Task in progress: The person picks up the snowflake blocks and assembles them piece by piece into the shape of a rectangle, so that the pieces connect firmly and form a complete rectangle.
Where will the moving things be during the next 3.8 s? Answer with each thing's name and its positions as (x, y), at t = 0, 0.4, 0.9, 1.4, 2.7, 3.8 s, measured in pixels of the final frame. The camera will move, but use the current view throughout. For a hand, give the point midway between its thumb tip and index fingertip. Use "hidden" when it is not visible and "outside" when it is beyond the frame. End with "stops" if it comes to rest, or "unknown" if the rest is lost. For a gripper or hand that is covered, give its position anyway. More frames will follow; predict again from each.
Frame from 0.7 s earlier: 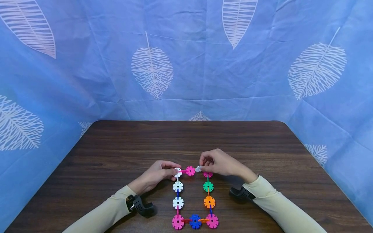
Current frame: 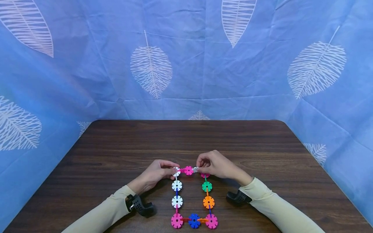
right hand: (202, 170) (201, 170) (215, 170) (211, 170) (209, 171) (212, 168)

